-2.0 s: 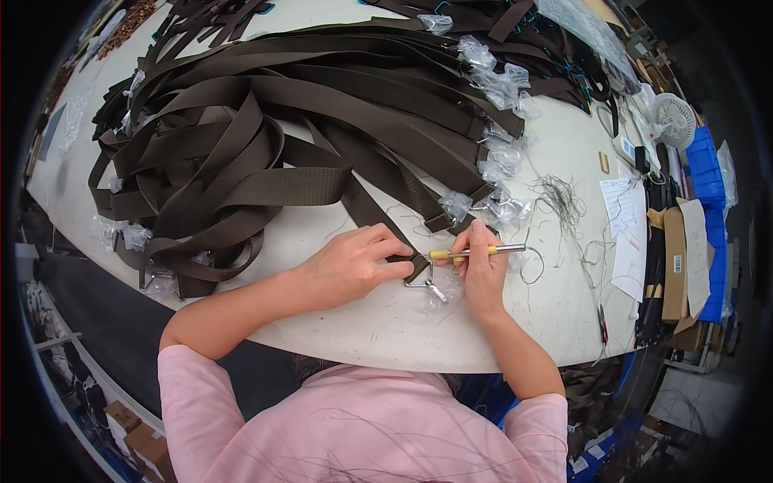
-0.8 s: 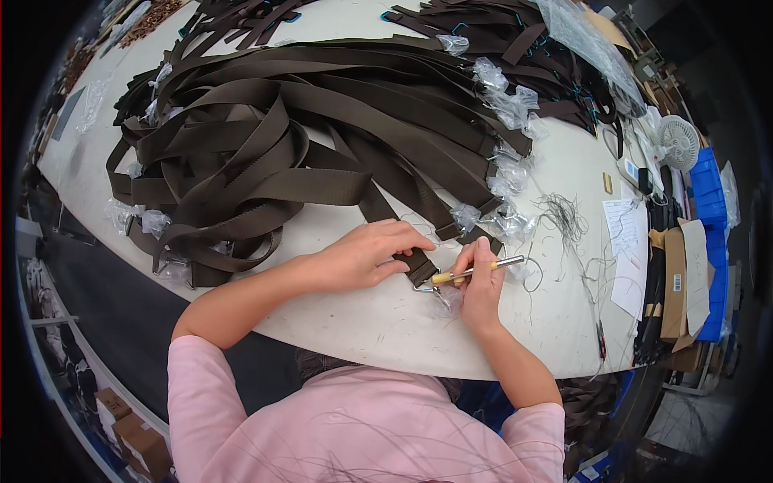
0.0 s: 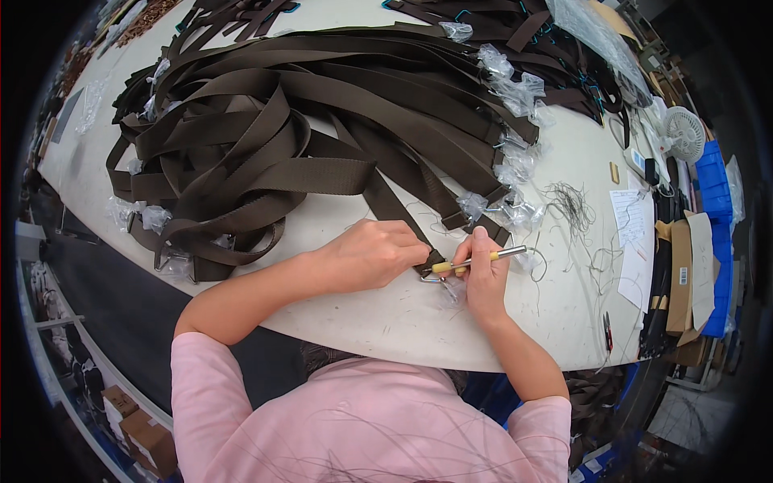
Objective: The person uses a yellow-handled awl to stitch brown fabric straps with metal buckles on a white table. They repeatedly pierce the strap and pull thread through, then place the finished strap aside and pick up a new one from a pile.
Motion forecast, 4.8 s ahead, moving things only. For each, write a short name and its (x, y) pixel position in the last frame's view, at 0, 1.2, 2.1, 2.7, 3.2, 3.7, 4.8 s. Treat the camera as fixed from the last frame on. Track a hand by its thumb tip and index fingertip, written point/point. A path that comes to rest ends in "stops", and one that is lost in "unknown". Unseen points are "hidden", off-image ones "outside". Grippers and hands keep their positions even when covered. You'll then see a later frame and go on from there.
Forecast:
yellow-handled awl: (476, 260) (525, 273) (446, 271) (379, 245) (549, 253) (595, 261) (490, 243)
brown strap with metal buckle: (384, 203) (242, 183) (327, 180) (327, 180) (249, 167) (251, 213) (251, 213)
brown strap with metal buckle: hidden (399, 165) (399, 165) (399, 165) (399, 165) (399, 165) (350, 200)
left hand: (405, 262)/(414, 258) (170, 246)/(187, 227) outside unknown
right hand: (481, 227)/(459, 263) (511, 259)/(502, 244) (421, 284)/(435, 276) (385, 266)/(385, 259) (522, 244)/(539, 248) (573, 243)/(585, 250) (444, 253)/(477, 240)

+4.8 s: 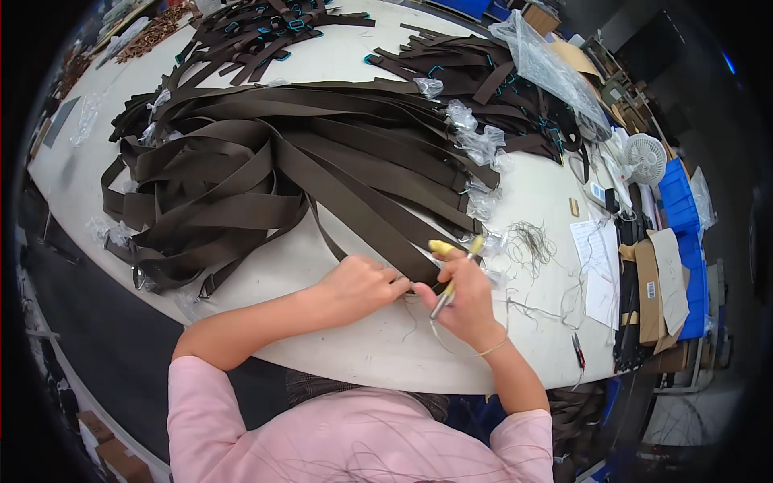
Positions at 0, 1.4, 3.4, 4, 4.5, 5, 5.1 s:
yellow-handled awl: (457, 278) (472, 244) (446, 280) (450, 281) (451, 299) (443, 302) (442, 302)
brown strap with metal buckle: (331, 244) (313, 234) (340, 246) (342, 245) (338, 239) (342, 254) (343, 256)
left hand: (382, 294)/(395, 284) (385, 277)/(392, 270) (381, 292)/(386, 288) (383, 292)/(394, 278) (388, 282)/(396, 271) (415, 292)/(410, 302) (410, 297)/(406, 305)
right hand: (416, 288)/(445, 276) (440, 239)/(459, 242) (449, 252)/(430, 287) (452, 254)/(433, 286) (423, 294)/(434, 295) (416, 294)/(429, 299) (416, 296)/(429, 301)

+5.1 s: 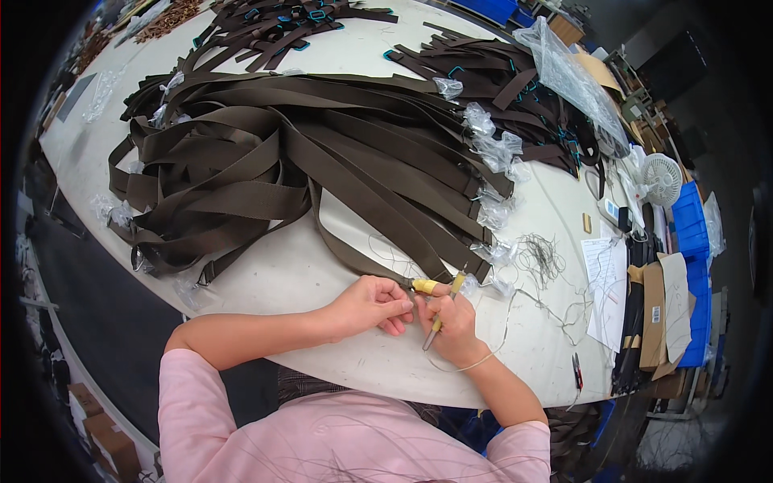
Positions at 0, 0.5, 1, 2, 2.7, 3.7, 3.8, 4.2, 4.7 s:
yellow-handled awl: (443, 310) (429, 315) (425, 317) (462, 293) (455, 294) (468, 291) (465, 295) (449, 296) (446, 296)
brown strap with metal buckle: (345, 254) (347, 249) (347, 247) (347, 237) hidden (343, 230) stops
left hand: (411, 303)/(406, 310) (382, 306)/(380, 301) (381, 301)/(376, 293) (400, 288)/(402, 285) unknown
right hand: (417, 302)/(430, 308) (414, 314)/(421, 315) (414, 317)/(419, 317) (462, 265)/(436, 299) (450, 266)/(428, 296) (474, 263)/(450, 293) (472, 265)/(448, 295) (445, 269)/(426, 296) (442, 269)/(422, 298)

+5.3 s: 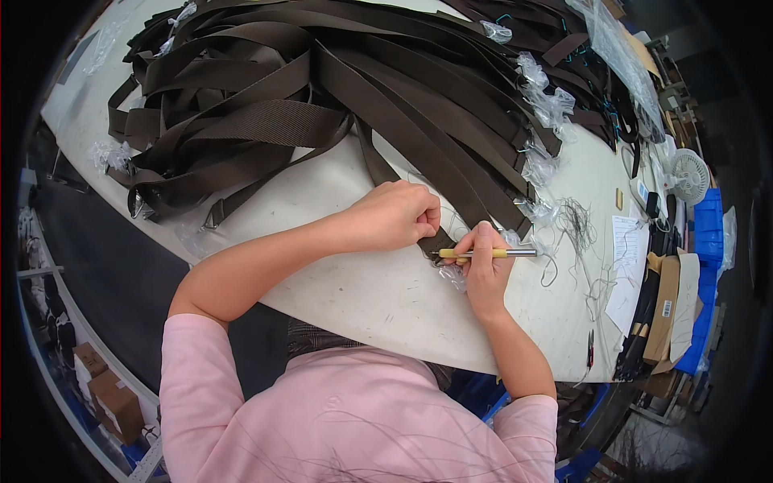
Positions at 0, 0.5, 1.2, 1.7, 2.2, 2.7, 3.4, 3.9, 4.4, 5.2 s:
yellow-handled awl: (486, 254) (518, 253) (511, 249) (504, 250) (500, 250) (502, 257) (496, 254) (512, 266) (475, 274) (467, 291)
brown strap with metal buckle: (377, 168) (378, 169) (381, 176) (382, 173) (380, 171) (381, 171) (382, 172) (384, 191) (385, 198) (397, 198)
left hand: (425, 232)/(420, 230) (431, 234)/(423, 229) (436, 234)/(431, 231) (438, 232)/(434, 228) (439, 232)/(434, 226) (442, 225)/(447, 224) (445, 227)/(441, 223) (410, 242)/(432, 213) (402, 250)/(428, 216) (403, 248)/(415, 236)
right hand: (484, 222)/(457, 250) (529, 223)/(496, 251) (514, 221)/(483, 244) (499, 222)/(476, 246) (498, 220)/(476, 247) (505, 227)/(477, 250) (492, 224)/(472, 247) (514, 250)/(498, 242) (442, 268)/(465, 257) (438, 289)/(457, 287)

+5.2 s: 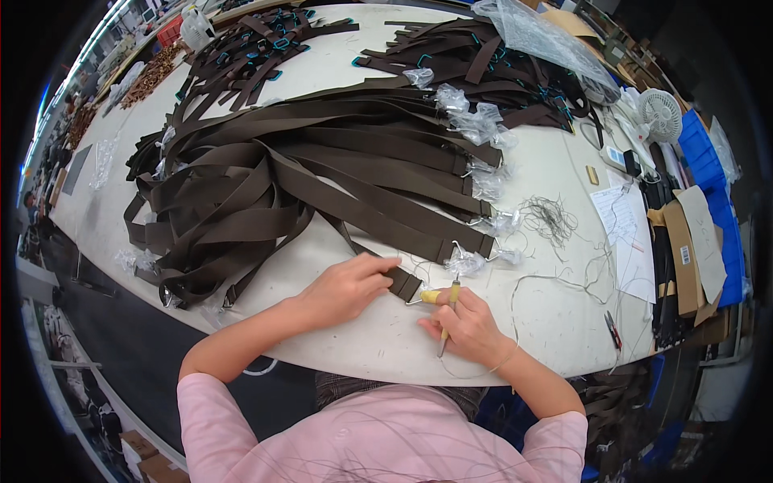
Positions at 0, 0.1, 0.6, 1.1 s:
yellow-handled awl: (449, 315) (446, 315) (480, 280) (451, 281)
left hand: (382, 293)/(388, 281) (396, 291)/(395, 277) (403, 284)/(397, 280) (404, 276)/(390, 278)
right hand: (424, 320)/(437, 314) (423, 321)/(435, 313) (489, 258)/(451, 279) (445, 255)/(427, 285)

